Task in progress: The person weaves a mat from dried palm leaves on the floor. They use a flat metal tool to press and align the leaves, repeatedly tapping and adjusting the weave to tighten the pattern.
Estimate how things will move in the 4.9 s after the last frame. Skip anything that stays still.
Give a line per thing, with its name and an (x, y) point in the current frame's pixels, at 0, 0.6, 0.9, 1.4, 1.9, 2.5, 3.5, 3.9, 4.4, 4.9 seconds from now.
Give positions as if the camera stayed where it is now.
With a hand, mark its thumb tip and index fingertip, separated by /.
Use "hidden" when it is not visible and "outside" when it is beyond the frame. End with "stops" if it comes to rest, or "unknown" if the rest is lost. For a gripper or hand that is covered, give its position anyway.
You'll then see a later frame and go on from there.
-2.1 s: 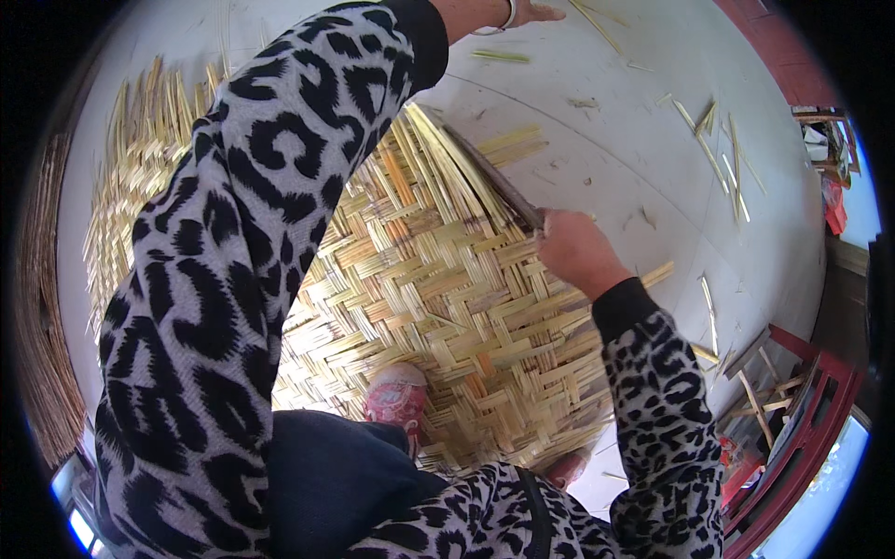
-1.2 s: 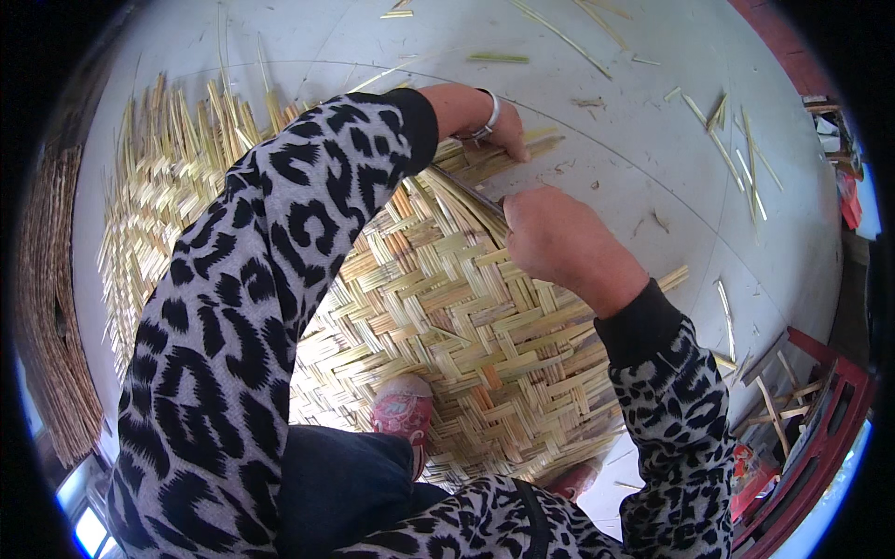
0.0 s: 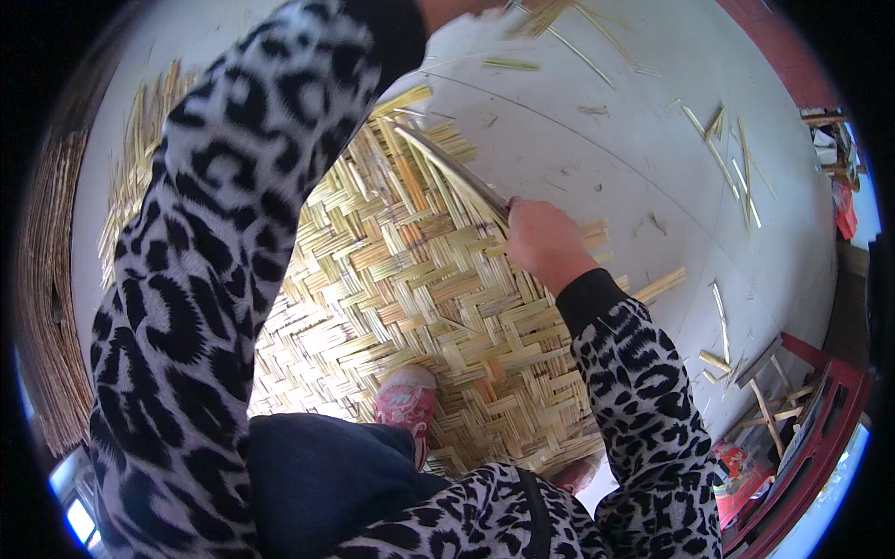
flat metal cleaver: (459, 172) (479, 120) (486, 128) (479, 134) (522, 159) (459, 113) (425, 118) (406, 136) (427, 149) (430, 159)
left hand: (578, 10)/outside (253, 145)/(221, 140) (256, 172)/(231, 162) (260, 172)/(237, 162) (258, 171)/(235, 163) (224, 186)/(213, 184) (374, 92)/(367, 92) (406, 53)/(384, 55) (478, 164)/(461, 162) (467, 171)/(460, 169)
right hand: (520, 228)/(520, 222) (534, 175)/(537, 165) (532, 182)/(531, 172) (529, 184)/(530, 177) (568, 195)/(576, 195) (518, 160)/(519, 158) (501, 164)/(499, 164) (491, 175)/(488, 174) (481, 179)/(479, 176) (469, 183)/(474, 180)

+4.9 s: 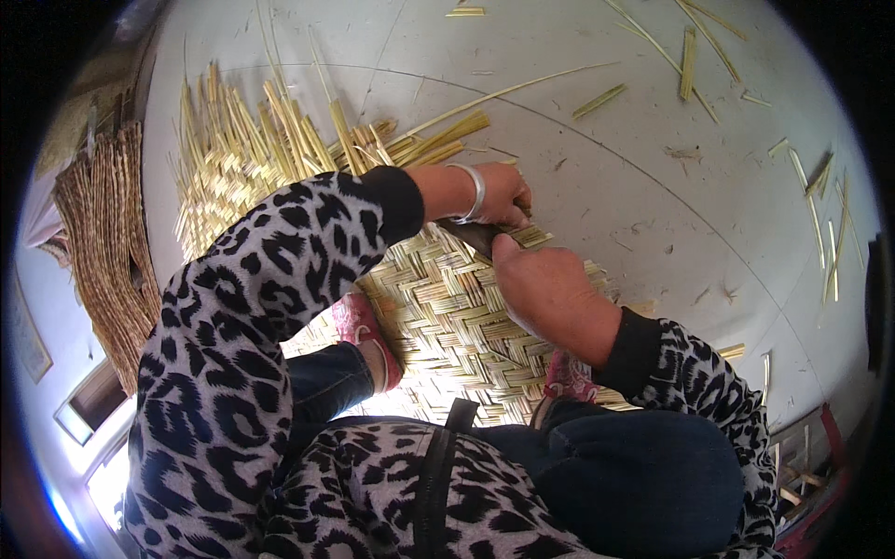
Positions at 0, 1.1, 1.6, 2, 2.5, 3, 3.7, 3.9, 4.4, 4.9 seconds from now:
flat metal cleaver: (473, 236) (476, 236) (467, 240) (465, 239) (472, 242) (484, 185) (422, 158) (408, 182) (394, 198) (409, 208)
left hand: (521, 225)/(518, 212) (501, 202)/(491, 177) (503, 206)/(495, 184) (517, 218)/(506, 214) (497, 186)/(478, 200) outside (416, 50)/(418, 73) (476, 125)/(463, 139) (471, 179)/(466, 176) (443, 159)/(430, 172)
right hand: (509, 269)/(516, 261) (528, 289)/(532, 272) (522, 300)/(524, 284) (521, 299)/(523, 282) (521, 288)/(525, 277) (546, 259)/(554, 250) (461, 192)/(485, 192) (442, 214)/(461, 206) (430, 240)/(440, 233) (436, 231)/(445, 225)

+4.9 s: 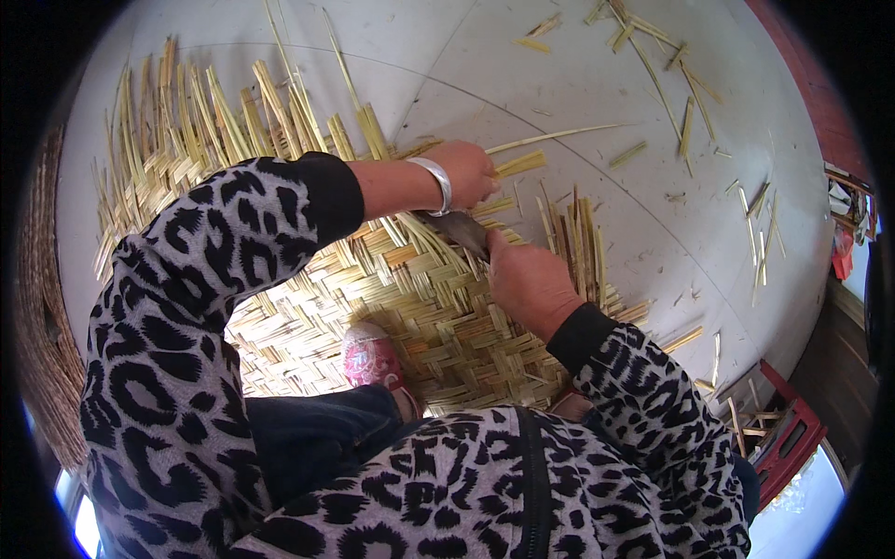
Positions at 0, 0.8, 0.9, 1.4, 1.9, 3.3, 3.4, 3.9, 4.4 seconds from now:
flat metal cleaver: (461, 232) (457, 234) (459, 235) (458, 229) (444, 225) (425, 144) (428, 156) (411, 211) (401, 196)
left hand: (507, 184)/(483, 194) (499, 215)/(488, 197) (493, 214)/(487, 200) (500, 215)/(493, 205) (491, 166)/(476, 167) (472, 66)/(446, 78) (487, 108)/(454, 108) (466, 172)/(457, 152) (444, 163)/(431, 153)
right hand: (499, 258)/(502, 252) (502, 274)/(506, 268) (502, 273)/(506, 268) (498, 262)/(502, 258) (491, 260)/(493, 254) (475, 206)/(502, 214) (467, 214)/(496, 222) (452, 248)/(476, 246) (458, 245)/(471, 241)

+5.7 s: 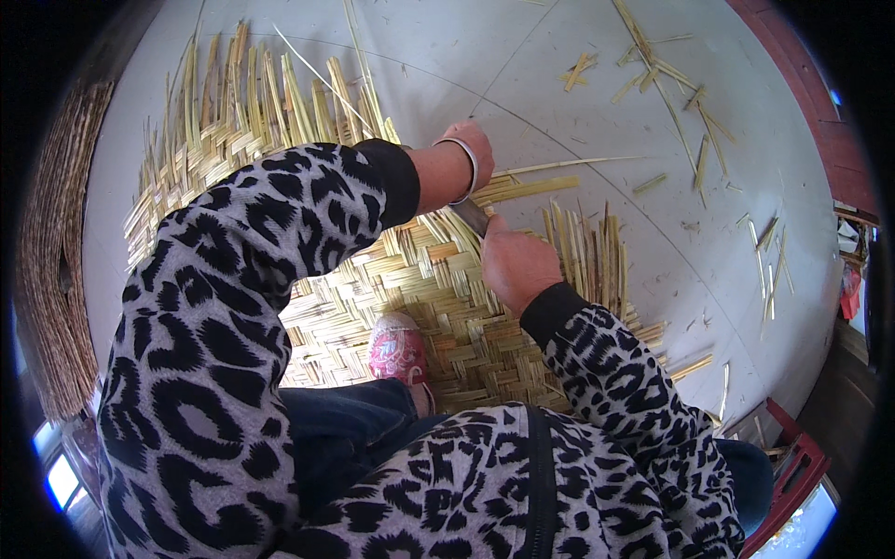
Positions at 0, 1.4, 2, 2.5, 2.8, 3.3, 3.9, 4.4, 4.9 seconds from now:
flat metal cleaver: (468, 215) (474, 218) (462, 210) (463, 214) (440, 181) (460, 210) (461, 212) (465, 212) (457, 197)
bunch of leaf ends with a thin tail: (534, 186) (552, 179) (560, 174) (548, 168) hidden hidden hidden hidden hidden
left hand: (459, 177)/(460, 171) (516, 190)/(510, 164) (533, 193)/(512, 188) (515, 177)/(508, 177) (496, 30)/(479, 7) (498, 197)/(489, 179) (494, 191)/(482, 182) (472, 180)/(471, 179) (478, 154)/(465, 153)

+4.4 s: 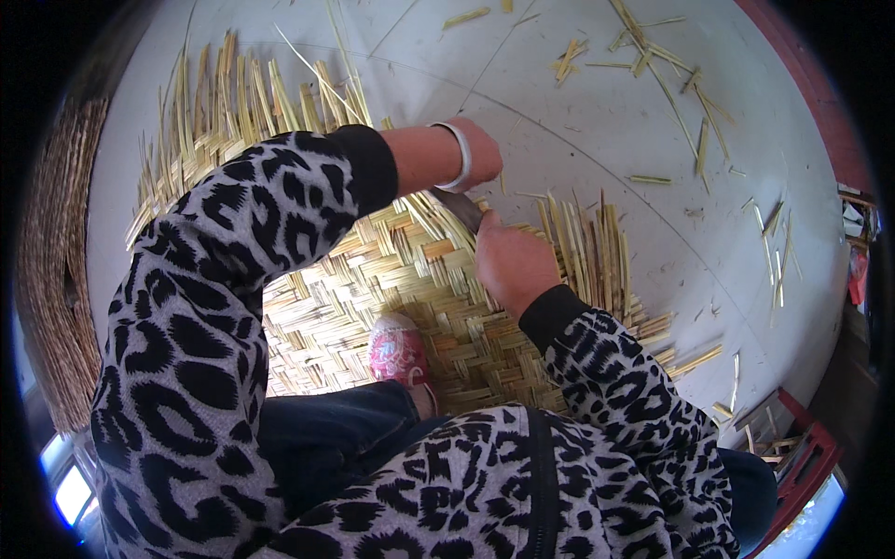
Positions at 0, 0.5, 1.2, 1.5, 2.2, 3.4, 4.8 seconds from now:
flat metal cleaver: (459, 208) (449, 194) (492, 190) (447, 173) (462, 186) (385, 142) (354, 129)
long thin palm leaf strip: (344, 56) (344, 56) (344, 56) (344, 56) (344, 56) (254, 82) (343, 12)
left hand: (465, 176)/(464, 175) (469, 149)/(456, 149) (407, 131)/(444, 119) (398, 127)/(413, 120) (503, 142)/(497, 139) (366, 117)/(363, 115) (351, 102)/(340, 103)
right hand: (491, 242)/(497, 234) (490, 240)/(497, 231) (565, 227)/(576, 219) (531, 213)/(539, 205) (510, 203)/(515, 200) (450, 165)/(455, 164) (411, 139)/(417, 139)

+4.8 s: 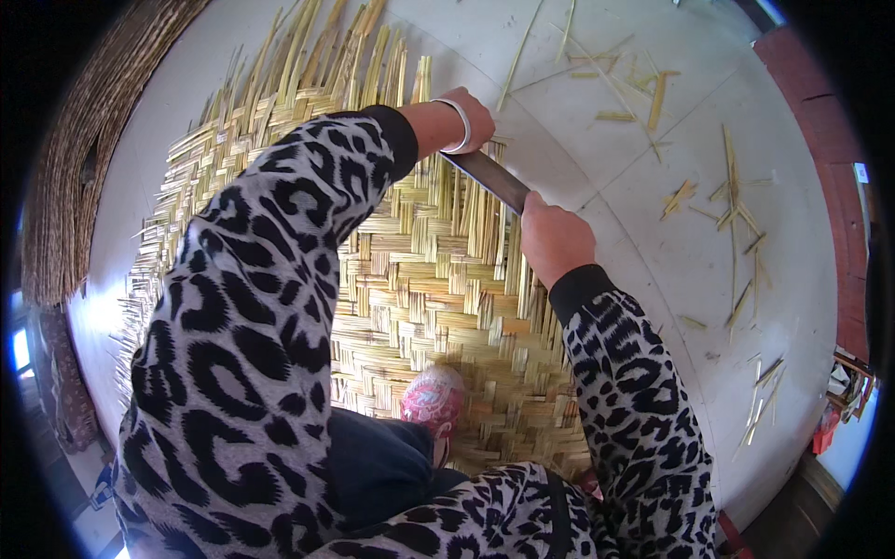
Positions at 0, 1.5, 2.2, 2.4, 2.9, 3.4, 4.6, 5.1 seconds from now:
flat metal cleaver: (487, 177) (449, 130) (363, 85) (372, 91) (363, 103) (333, 98) (435, 117) (436, 129)
left hand: (485, 144)/(471, 138) (321, 145)/(297, 127) (324, 144)/(295, 127) (327, 146)/(295, 129) (329, 152)/(302, 144) (305, 153)/(291, 151) (423, 94)/(427, 91) (431, 102)/(422, 98)
right hand: (536, 217)/(539, 218) (485, 165)/(499, 169) (398, 102)/(424, 107) (411, 116)/(435, 122) (405, 133)/(420, 136) (375, 129)/(382, 122) (496, 168)/(491, 141) (492, 176)/(491, 151)

